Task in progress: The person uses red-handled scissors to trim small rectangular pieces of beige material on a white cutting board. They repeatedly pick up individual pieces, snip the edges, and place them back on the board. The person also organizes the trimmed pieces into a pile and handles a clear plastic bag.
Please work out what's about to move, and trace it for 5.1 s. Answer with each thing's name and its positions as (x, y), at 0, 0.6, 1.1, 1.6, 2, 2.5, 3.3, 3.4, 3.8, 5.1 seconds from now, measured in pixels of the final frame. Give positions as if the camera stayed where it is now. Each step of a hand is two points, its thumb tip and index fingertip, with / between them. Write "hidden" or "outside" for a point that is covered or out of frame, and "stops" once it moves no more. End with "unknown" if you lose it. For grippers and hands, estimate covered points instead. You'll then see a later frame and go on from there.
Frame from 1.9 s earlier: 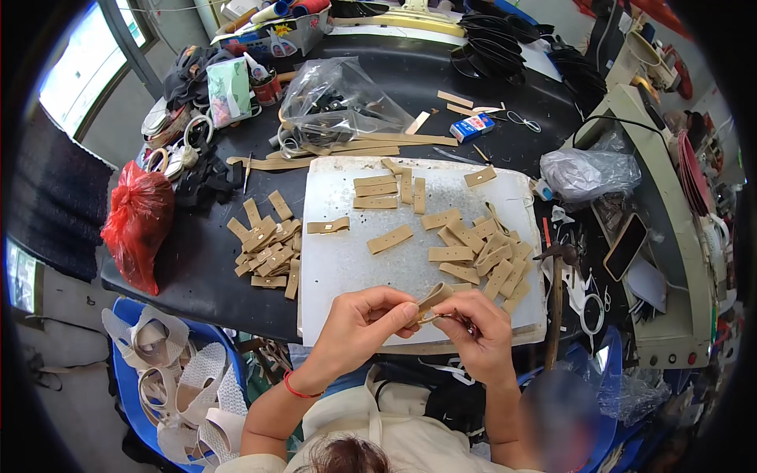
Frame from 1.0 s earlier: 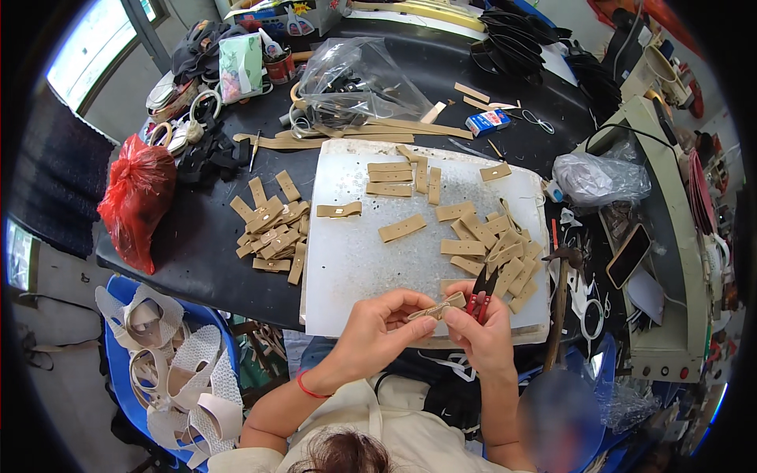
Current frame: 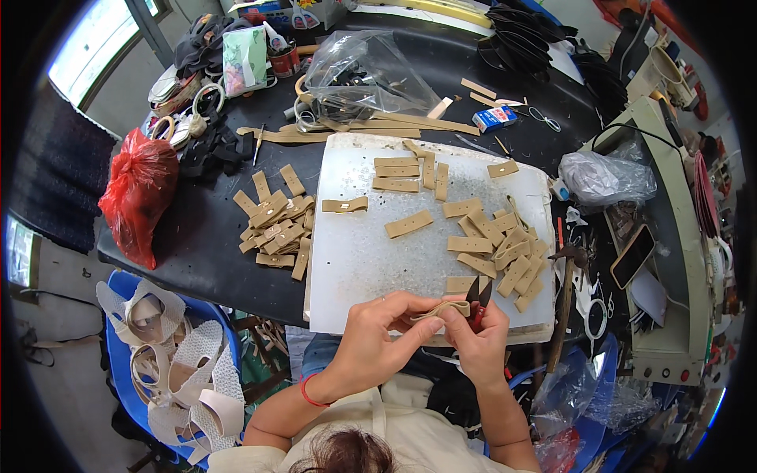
red-handled thread snips: (477, 304) (472, 324) (469, 315) (466, 307) (464, 301) (443, 296) (458, 281) (456, 288) (436, 298) (445, 321)
beige strap piece: (442, 311) (425, 304) (260, 216) hidden hidden hidden hidden hidden hidden hidden
beige strap piece with metal stud: (344, 205) (344, 205) (344, 205) (297, 198) hidden hidden hidden hidden hidden hidden
beige strap piece: (503, 169) (503, 169) (503, 169) (508, 171) (435, 281) (421, 293) (426, 293) (424, 287) (422, 287) (433, 307)
left hand: (435, 324)/(435, 305) (410, 310)/(418, 284) (270, 219)/(266, 202) (300, 214)/(300, 195) (427, 292)/(432, 267) (413, 294)/(417, 276) (422, 301)/(432, 276) (416, 295)/(425, 270) (414, 298)/(421, 275) (412, 327)/(426, 310)
right hand: (447, 306)/(444, 298) (437, 309)/(444, 286) (491, 224)/(495, 209) (513, 163)/(521, 159) (436, 296)/(440, 297) (438, 307)/(452, 288) (446, 287)/(459, 278) (443, 296)/(460, 279) (436, 307)/(449, 289) (426, 330)/(441, 290)

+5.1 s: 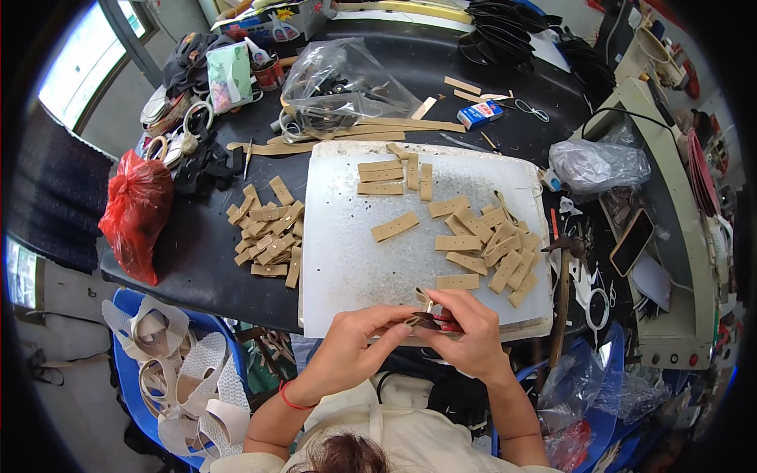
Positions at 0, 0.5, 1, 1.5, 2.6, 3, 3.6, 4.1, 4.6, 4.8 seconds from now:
red-handled thread snips: (438, 320) (496, 309) (482, 293) (477, 310) (476, 292) (472, 304) (468, 306) (462, 309) (437, 318) (418, 322)
beige strap piece: (423, 307) (446, 260) stops
beige strap piece: (381, 188) (381, 188) (390, 185) (436, 290) (441, 302) (428, 310) (422, 307) (424, 304) (404, 309) (399, 309)
left hand: (404, 328)/(417, 310) (422, 253)/(429, 238) (375, 198)/(375, 185) (417, 304)/(428, 284) (428, 311)/(431, 299) (419, 322)/(423, 299) (420, 309)/(418, 298) (403, 314)/(416, 301) (394, 311)/(401, 293) (387, 312)/(391, 300)
right hand: (420, 330)/(431, 289) (457, 319)/(475, 298) (444, 308)/(457, 285) (440, 312)/(445, 297) (446, 307)/(449, 290) (442, 313)/(439, 299) (441, 310)/(436, 311) (430, 310)/(431, 303) (412, 322)/(414, 293) (410, 325)/(405, 296)

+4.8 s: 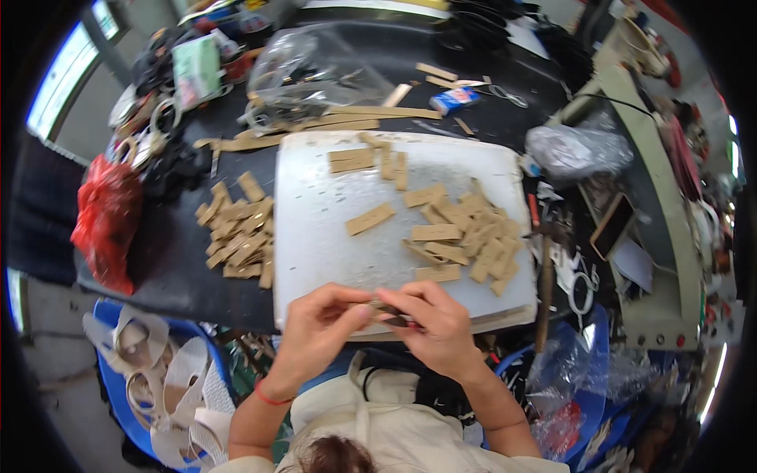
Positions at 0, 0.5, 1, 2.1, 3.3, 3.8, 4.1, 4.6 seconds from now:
red-handled thread snips: (399, 318) hidden hidden hidden (443, 316) (424, 337) (480, 310) (469, 305)
beige strap piece: hidden (486, 223) (391, 278) (390, 288) (393, 289) (402, 310) (443, 252) (416, 258)
beige strap piece: (352, 164) (352, 164) (352, 164) (352, 164) (352, 164) (352, 164) (352, 164) (366, 185)
left hand: (366, 310)/(369, 297) (293, 239)/(285, 213) (401, 282)/(404, 259) (397, 293)/(392, 276) (380, 298)/(390, 276) (387, 333)/(399, 297) (413, 269)/(431, 233) (358, 200)/(365, 185)
right hand: (391, 321)/(383, 292) (499, 217)/(510, 205) (409, 307)/(416, 293) (409, 309)/(419, 304) (413, 307)/(417, 285) (412, 328)/(411, 291) (441, 309)/(460, 296) (439, 311)/(443, 293)

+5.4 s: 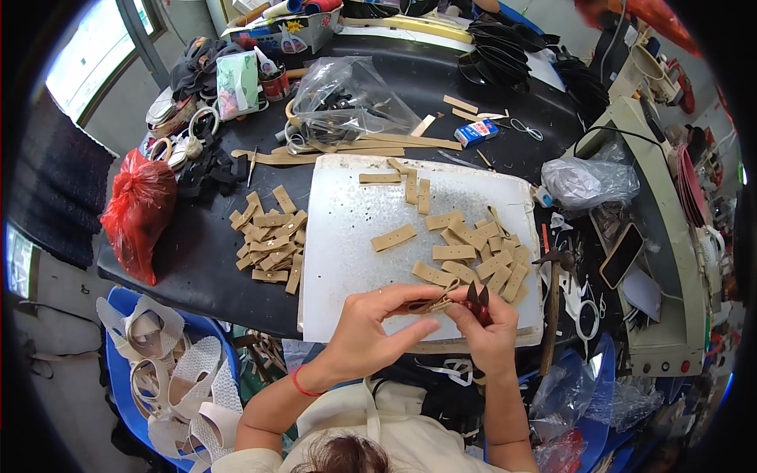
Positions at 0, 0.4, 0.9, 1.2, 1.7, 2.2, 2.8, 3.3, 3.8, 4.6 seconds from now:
red-handled thread snips: (478, 305) (474, 291) (464, 280) (473, 296) (460, 316) (463, 312) (459, 303) (473, 298) (465, 331) (466, 306)
beige strap piece: (428, 304) (430, 300) (432, 300) (424, 316) (412, 317) (417, 321) (413, 320) (423, 310) (418, 314) (419, 315)
left hand: (428, 317)/(436, 290) (427, 314)/(431, 288) (419, 307)/(417, 297) (405, 310)/(421, 309) (415, 324)/(422, 305) (425, 328)/(426, 315) (423, 324)/(424, 309) (407, 310)/(425, 305) (412, 318)/(419, 300) (412, 322)/(420, 305)
right hand: (446, 307)/(449, 294) (441, 304)/(447, 288) (440, 296)/(441, 282) (443, 315)/(444, 298) (434, 316)/(435, 304) (431, 320)/(437, 312) (434, 304)/(436, 306) (446, 296)/(441, 292) (433, 321)/(435, 292) (439, 304)/(435, 307)

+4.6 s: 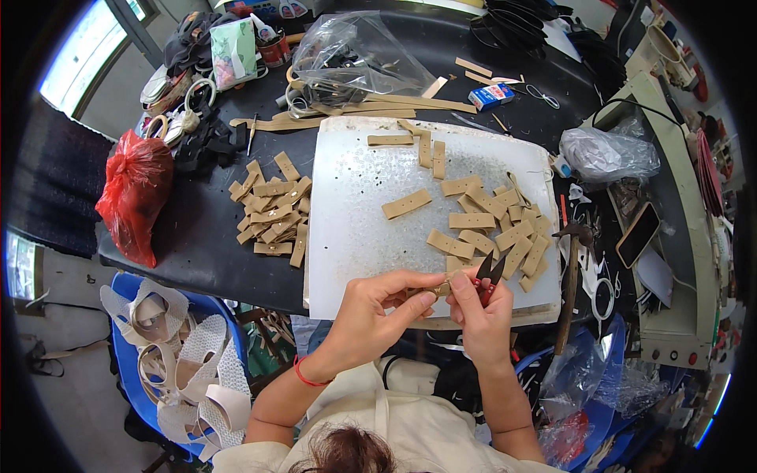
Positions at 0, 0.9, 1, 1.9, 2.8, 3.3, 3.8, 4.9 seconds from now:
red-handled thread snips: (486, 280) (527, 244) (525, 247) hidden hidden hidden hidden (467, 277)
beige strap piece: hidden hidden hidden hidden hidden hidden (408, 254) (417, 282)
beige strap piece: (407, 203) (407, 213) (416, 219) (432, 229) (416, 222) stops
pile of beige strap pieces: (499, 222) (490, 225) (492, 224) (492, 223) (486, 209) stops
left hand: (427, 298)/(436, 279) (472, 290)/(479, 204) (478, 288)/(485, 215) (434, 211)/(442, 160) (421, 277)/(434, 229) (445, 300)/(459, 261) (399, 256)/(409, 242) (426, 293)/(433, 268)
right hand: (457, 278)/(452, 280) (515, 234)/(539, 210) (513, 236)/(534, 213) (484, 250)/(514, 213) (538, 243)/(555, 222) (498, 225)/(502, 208) (428, 280)/(440, 260) (439, 280)/(450, 274)

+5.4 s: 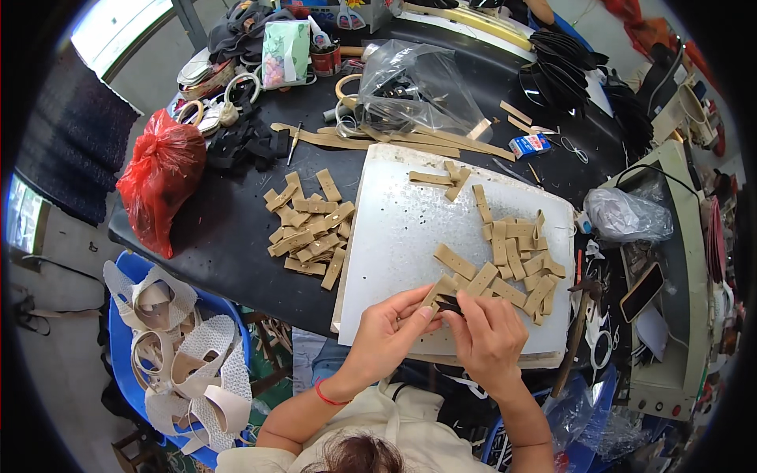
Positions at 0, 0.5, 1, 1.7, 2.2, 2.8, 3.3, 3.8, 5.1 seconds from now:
red-handled thread snips: (451, 304) (461, 326) (472, 349) (512, 321) (522, 312) (512, 349) (508, 337) (494, 327) (489, 318)
beige strap piece: (431, 179) (431, 179) (431, 179) (431, 179) (430, 188) (480, 309) (468, 317) (458, 327) (457, 328)
beige strap piece: (439, 297) (436, 303) (449, 326) (464, 283) (457, 288) stops
left hand: (429, 308)/(436, 289) (422, 303)/(436, 294) (437, 348)/(452, 328) (442, 301)/(461, 275) (409, 198)/(406, 190) (457, 316)/(462, 288) (463, 335)/(470, 309) (450, 334)/(451, 321) (446, 341)/(455, 316)
right hand: (450, 312)/(463, 291) (458, 333)/(473, 316) (448, 335)/(464, 310) (479, 319)/(494, 312) (493, 313)/(498, 304) (475, 336)/(486, 319) (474, 327)/(486, 309) (460, 330)/(464, 318) (460, 328)/(461, 318)

